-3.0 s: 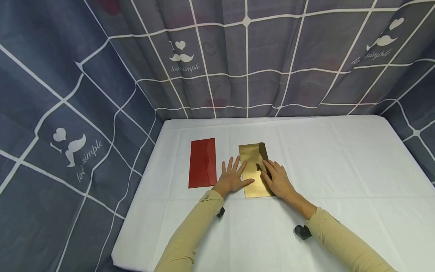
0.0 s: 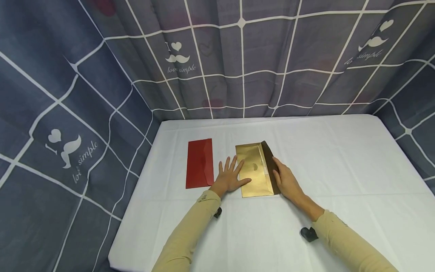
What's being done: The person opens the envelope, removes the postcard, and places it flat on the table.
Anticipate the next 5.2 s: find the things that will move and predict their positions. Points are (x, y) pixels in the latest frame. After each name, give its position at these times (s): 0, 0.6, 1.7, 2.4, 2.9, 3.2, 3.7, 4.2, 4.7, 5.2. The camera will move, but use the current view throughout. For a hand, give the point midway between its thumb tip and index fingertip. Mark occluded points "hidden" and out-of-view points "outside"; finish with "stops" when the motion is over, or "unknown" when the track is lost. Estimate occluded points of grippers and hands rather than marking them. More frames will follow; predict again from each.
right hand: (274, 165) (273, 168) (268, 173) (269, 174) (270, 174) (271, 176) (272, 176) (274, 176) (276, 176) (278, 176)

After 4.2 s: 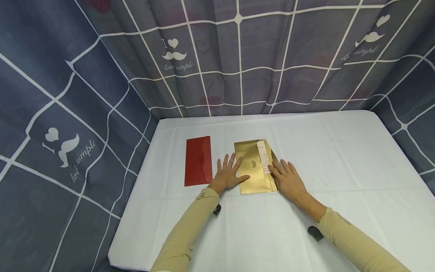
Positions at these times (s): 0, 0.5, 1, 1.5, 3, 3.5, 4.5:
cream postcard with printed characters: (264, 156) (265, 156) (267, 157) (266, 156) (271, 158) (275, 158) (292, 157)
right hand: (272, 173) (274, 173) (276, 173) (267, 170) (275, 174) (278, 175) (296, 174)

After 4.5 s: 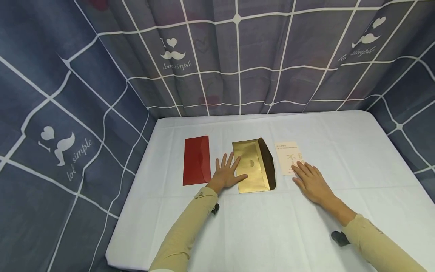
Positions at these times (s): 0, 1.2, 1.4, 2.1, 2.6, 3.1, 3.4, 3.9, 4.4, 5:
gold envelope: (251, 165) (252, 166) hidden hidden hidden hidden (253, 167) (260, 167) (266, 166) (285, 166)
cream postcard with printed characters: (290, 157) (334, 158) (338, 158) (350, 160) (352, 160) stops
right hand: (294, 174) (340, 173) (345, 172) (355, 171) (355, 170) (360, 171) unknown

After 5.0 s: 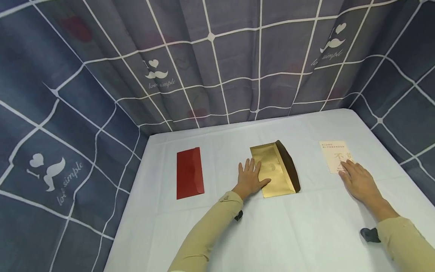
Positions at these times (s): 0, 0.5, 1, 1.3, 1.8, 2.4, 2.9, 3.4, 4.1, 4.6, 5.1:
gold envelope: (273, 169) (281, 169) (290, 168) (296, 167) (298, 166) stops
right hand: (343, 167) (344, 167) (344, 167) (346, 168) (346, 168) (346, 168) (345, 168) (344, 166) (327, 151) (288, 147) (253, 154)

